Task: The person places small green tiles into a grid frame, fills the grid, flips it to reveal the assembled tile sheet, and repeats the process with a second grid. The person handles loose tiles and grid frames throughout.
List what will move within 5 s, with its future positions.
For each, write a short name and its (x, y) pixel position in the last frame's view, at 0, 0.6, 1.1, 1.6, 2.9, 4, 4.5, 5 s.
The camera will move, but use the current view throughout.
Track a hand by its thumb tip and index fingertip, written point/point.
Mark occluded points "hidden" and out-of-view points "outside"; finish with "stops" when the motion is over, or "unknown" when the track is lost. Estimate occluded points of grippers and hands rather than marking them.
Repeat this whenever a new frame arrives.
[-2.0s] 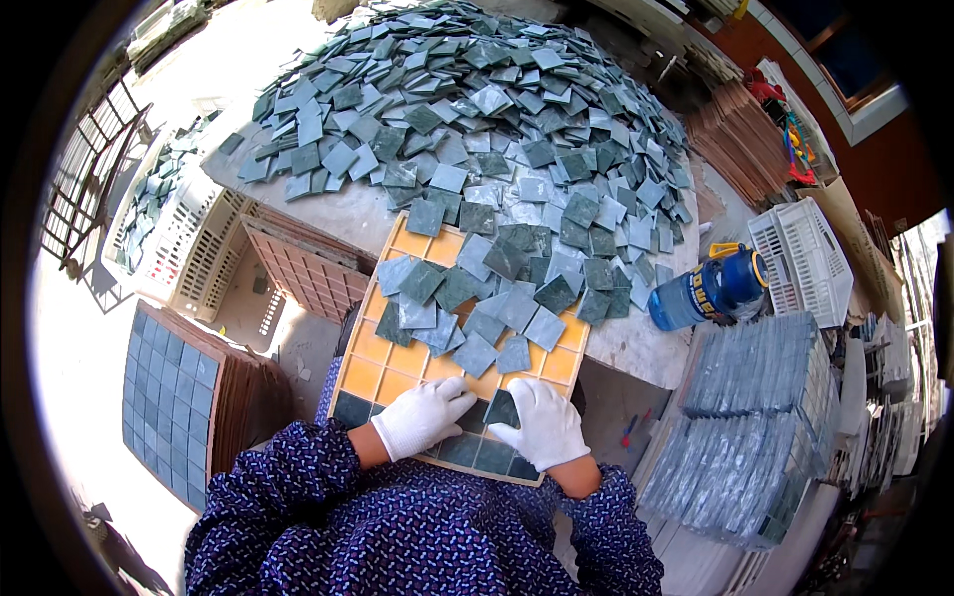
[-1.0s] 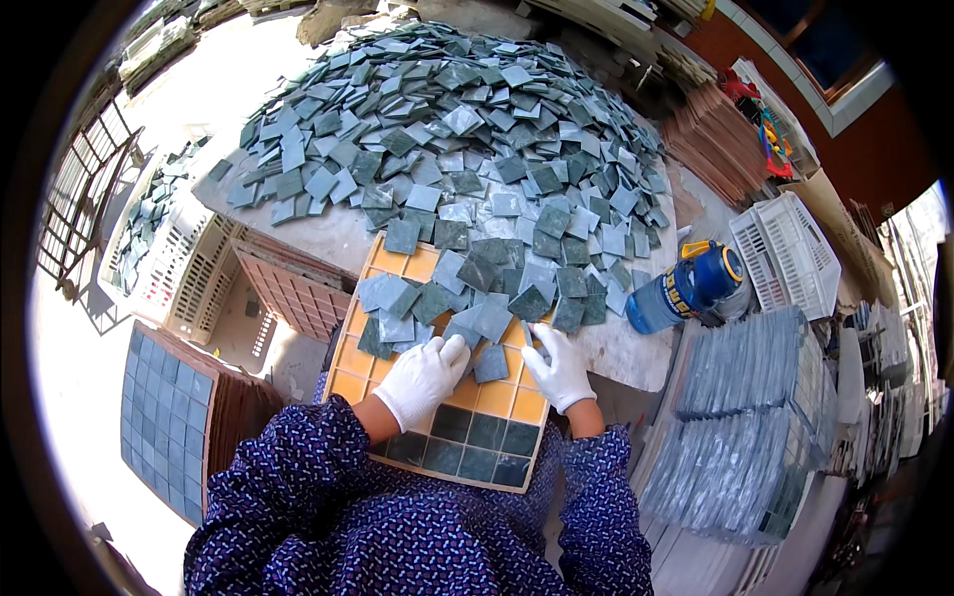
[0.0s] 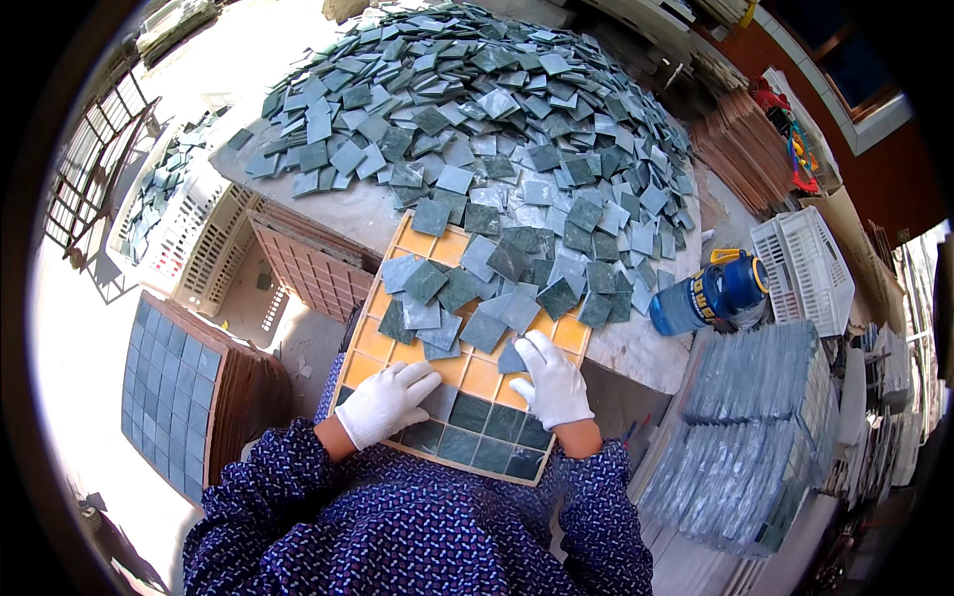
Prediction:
chipped gray-green tile: (513, 358) (517, 383) (489, 381) hidden hidden hidden hidden hidden
blue-gray square tile: (517, 311) (517, 311) (517, 311) (517, 311) (498, 318) (483, 376) hidden hidden
left hand: (424, 416)/(438, 381) (422, 450)/(425, 429) (439, 419)/(440, 389) (184, 216)/(188, 206) (427, 393)/(430, 351) (426, 357)/(433, 346) (398, 359)/(401, 343) (443, 418)/(457, 368)
right hand: (516, 381)/(520, 342) (533, 388)/(535, 377) (507, 382)/(508, 373) (479, 348)/(497, 309) (491, 346)/(511, 306) (489, 376)/(494, 353) (456, 389)/(467, 354) (482, 396)/(504, 362)

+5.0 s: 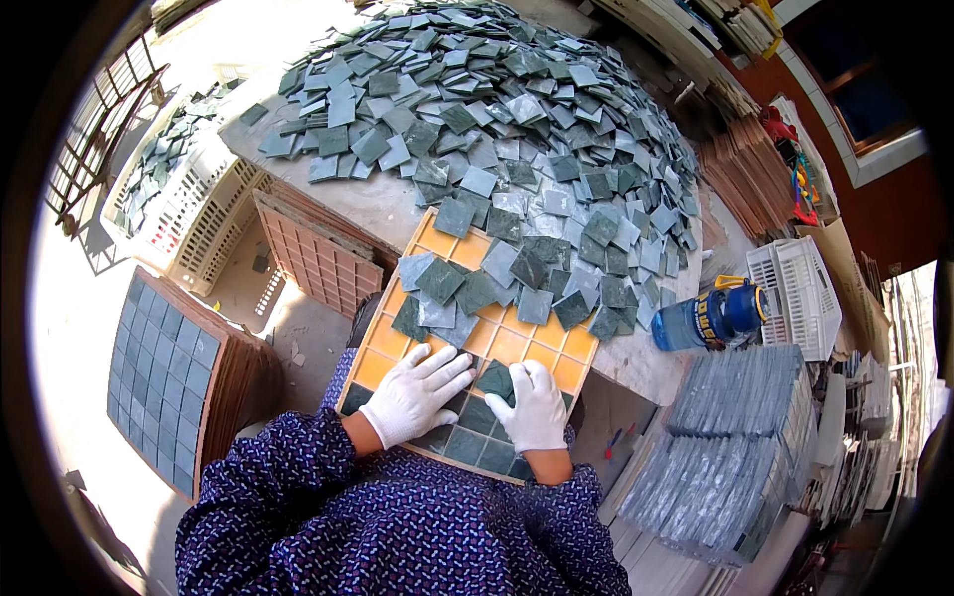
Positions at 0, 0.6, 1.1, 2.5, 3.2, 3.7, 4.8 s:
green square tile: (441, 280) (441, 280) (441, 280) (441, 280) (441, 280) (435, 291) (397, 339)
dark green square tile: (411, 317) (415, 310) (417, 328) (383, 373) hidden hidden hidden
left hand: (451, 419)/(469, 371) (412, 365)/(414, 320) (414, 349)/(425, 296) (373, 390)/(388, 359) (402, 347)/(407, 319) (417, 314)/(442, 271) (388, 356)/(399, 330)
right hand: (489, 399)/(514, 367) (467, 357)/(487, 321) (497, 354)/(494, 347) (446, 377)/(446, 357) (407, 399)/(425, 362) (457, 339)/(473, 319) (424, 367)/(445, 338)

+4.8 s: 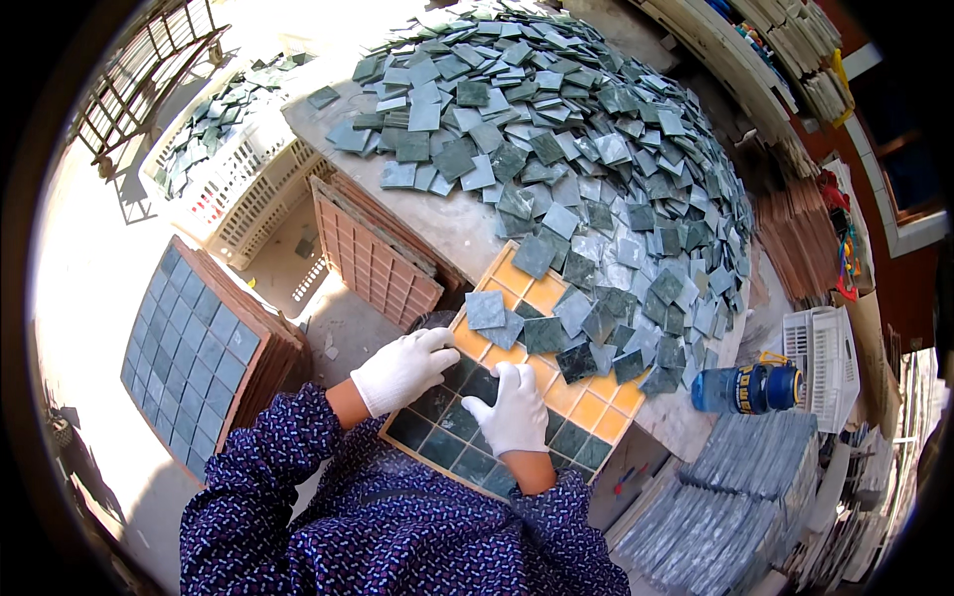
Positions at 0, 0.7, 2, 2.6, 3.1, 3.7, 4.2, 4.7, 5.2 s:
light blue-gray square tile: (484, 310) (484, 310) (473, 336) hidden hidden hidden hidden hidden hidden
left hand: (440, 382)/(456, 358) (223, 117)/(230, 119) (455, 351)/(478, 312) (446, 380)/(461, 330) (506, 411)/(517, 352) (432, 345)/(430, 307) (444, 395)/(455, 358) (485, 437)/(495, 379) (473, 355)/(475, 326)
right hand: (473, 396)/(500, 372) (509, 351)/(524, 321) (523, 361)/(556, 328) (513, 373)/(520, 349) (576, 319)/(593, 300) (558, 341)/(558, 327) (492, 392)/(495, 374) (523, 333)/(543, 311) (511, 354)/(510, 339)

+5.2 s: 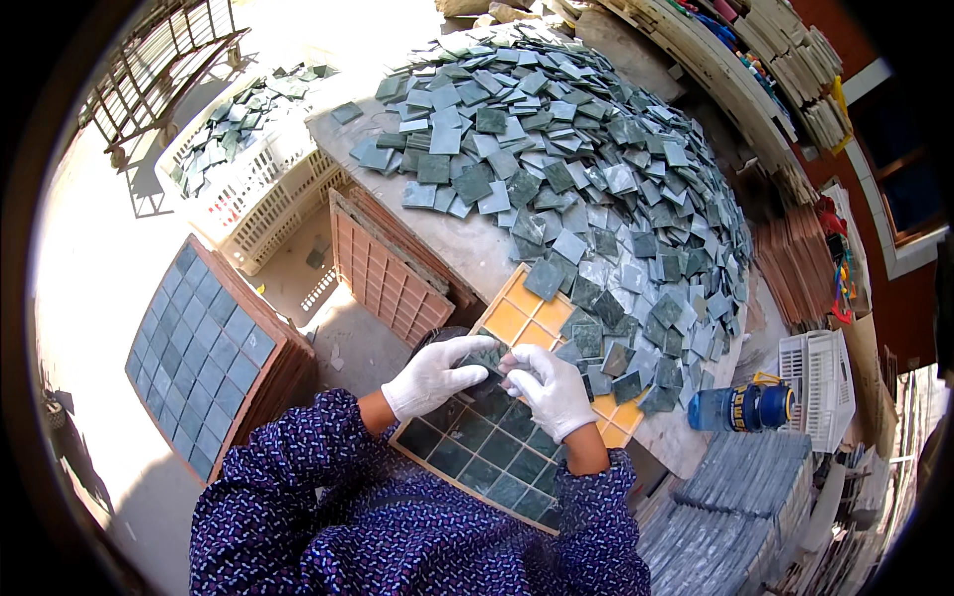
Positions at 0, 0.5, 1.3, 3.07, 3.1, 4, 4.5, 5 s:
very dark green square tile: (578, 389) (578, 389) (578, 389) (578, 389) (578, 389) (578, 389) (614, 411) (589, 390)
left hand: (484, 369)/(487, 342) (277, 127)/(291, 128) (529, 349)/(538, 322) (515, 349)/(543, 326) (515, 348)/(542, 326) (525, 411)/(557, 380) (532, 441)/(560, 407) (511, 456)/(544, 424)
right hand: (520, 369)/(519, 356) (589, 391)/(605, 380) (560, 384)/(593, 356) (523, 413)/(542, 380) (525, 413)/(545, 381) (569, 409)/(576, 393) (585, 425)/(615, 399) (568, 396)/(583, 377)

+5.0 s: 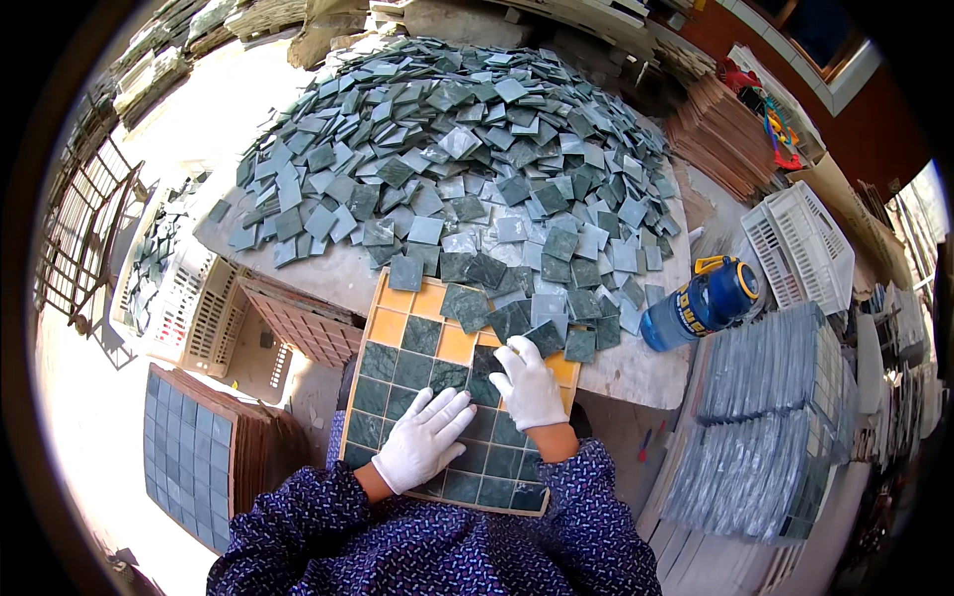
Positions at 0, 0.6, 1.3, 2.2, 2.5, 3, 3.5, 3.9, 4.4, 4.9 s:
light blue-gray square tile: (549, 310) (549, 310) (549, 310) (549, 310) (549, 310) (548, 312) (532, 360) (530, 365) hidden hidden
left hand: (459, 451)/(474, 410) (480, 370)/(496, 351) (527, 414)/(533, 368) (523, 389)/(537, 352) (543, 388)/(551, 362) (535, 334)/(537, 300) (518, 381)/(525, 340) (517, 385)/(522, 347) (514, 379)/(527, 351) (485, 371)/(489, 340)
right hand: (493, 372)/(500, 348) (538, 358)/(566, 325) (564, 363)/(598, 334) (556, 416)/(554, 397) (574, 405)/(583, 383) (565, 359)/(567, 343) (578, 313)/(586, 282) (532, 333)/(535, 296) (563, 352)/(571, 322) (533, 377)/(537, 356)

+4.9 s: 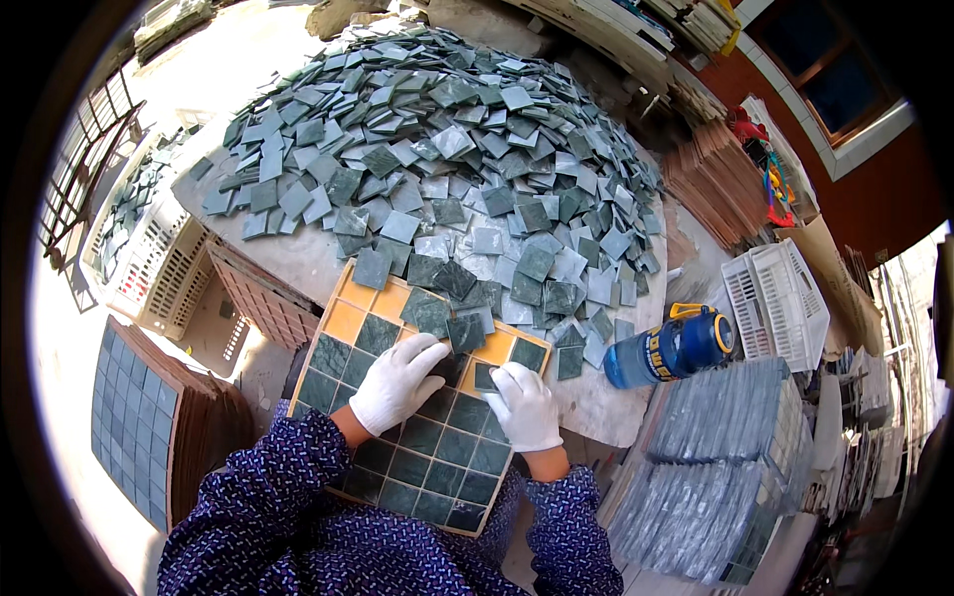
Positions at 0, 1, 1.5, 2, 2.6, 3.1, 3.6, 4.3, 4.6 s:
gray-green square tile: (371, 268) (371, 268) (371, 268) (371, 268) (371, 268) (371, 268) (371, 268) (358, 307) (353, 323)
left hand: (440, 382)/(448, 352) (456, 359)/(457, 331) (460, 295)/(468, 275) (462, 315)/(479, 299) (425, 338)/(433, 305) (404, 375)/(418, 341) (418, 393)/(426, 358) (382, 289)/(381, 247) (358, 341)/(362, 303)
right hand: (487, 395)/(494, 375) (516, 359)/(540, 327) (505, 365)/(520, 328) (504, 350)/(511, 307) (471, 343)/(486, 305) (468, 349)/(490, 317) (442, 325)/(449, 287) (420, 293)/(427, 248) (414, 282)/(432, 242)

